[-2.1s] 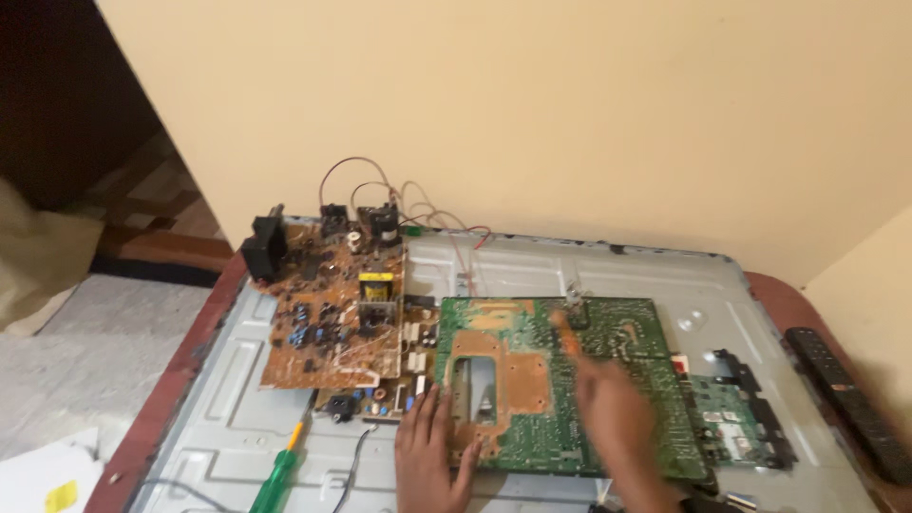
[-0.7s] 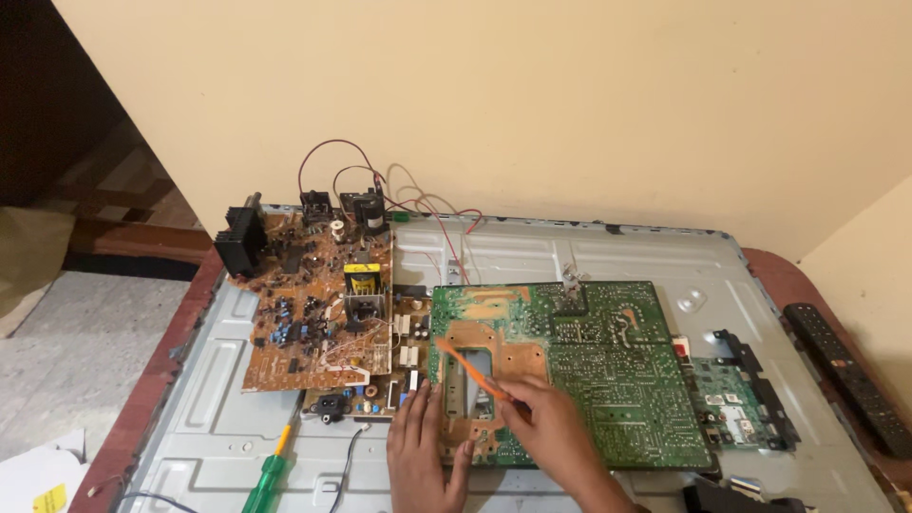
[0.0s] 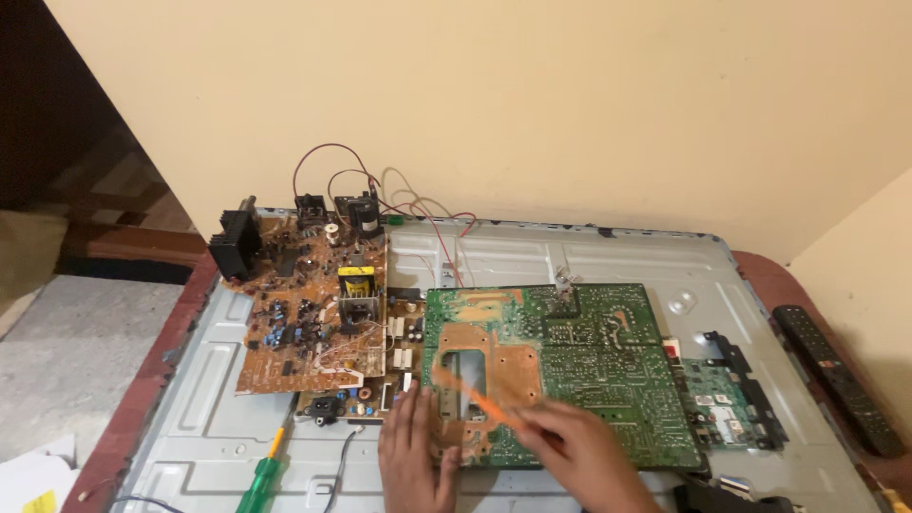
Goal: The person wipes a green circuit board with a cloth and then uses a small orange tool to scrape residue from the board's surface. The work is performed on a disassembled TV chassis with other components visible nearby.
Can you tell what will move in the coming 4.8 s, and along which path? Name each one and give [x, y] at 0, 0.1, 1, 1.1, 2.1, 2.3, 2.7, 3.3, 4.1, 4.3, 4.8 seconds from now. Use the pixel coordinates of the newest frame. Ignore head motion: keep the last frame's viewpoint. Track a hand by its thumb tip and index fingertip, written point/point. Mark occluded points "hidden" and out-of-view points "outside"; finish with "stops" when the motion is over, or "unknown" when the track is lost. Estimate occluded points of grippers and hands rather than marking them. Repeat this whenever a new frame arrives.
orange toothbrush: [487, 406] [531, 480] [562, 488] stops
small grey scraping piece: hidden hidden [568, 415] [556, 391] [523, 327] [519, 319] [523, 318] hidden hidden [527, 326] [528, 325]
left hand: [451, 440]/[422, 390] [447, 440]/[421, 391] [497, 470]/[482, 413] [499, 471]/[482, 414] stops
right hand: [521, 442]/[513, 418] [554, 483]/[545, 466] [572, 445]/[565, 408] [577, 423]/[564, 385] [541, 328]/[518, 320] [536, 325]/[517, 314] [536, 329]/[522, 318] [531, 314]/[521, 314] [540, 323]/[517, 316] [535, 329]/[520, 323] [534, 325]/[521, 320]

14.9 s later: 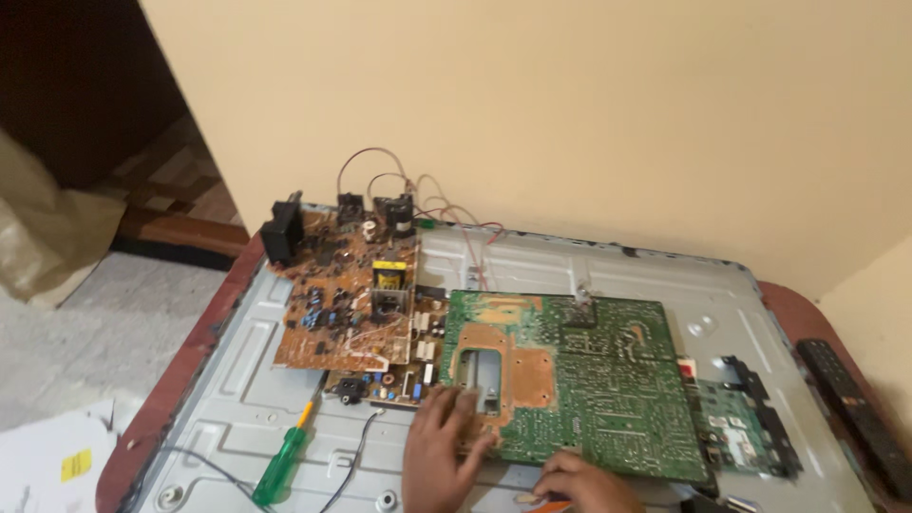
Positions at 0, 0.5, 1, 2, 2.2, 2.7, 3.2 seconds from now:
orange toothbrush: [550, 507] [537, 494] [579, 366] [572, 342] [509, 391] [525, 410] outside
left hand: [492, 438]/[475, 395] [440, 418]/[441, 386] [459, 429]/[458, 399] [463, 424]/[447, 386] [465, 425]/[447, 384] [458, 426]/[442, 387] [458, 432]/[452, 399]
right hand: [548, 507]/[535, 493] [560, 492]/[557, 483] [567, 397]/[562, 383] [558, 394]/[557, 372] [534, 404]/[530, 386] [523, 448]/[518, 414] outside/[544, 510]

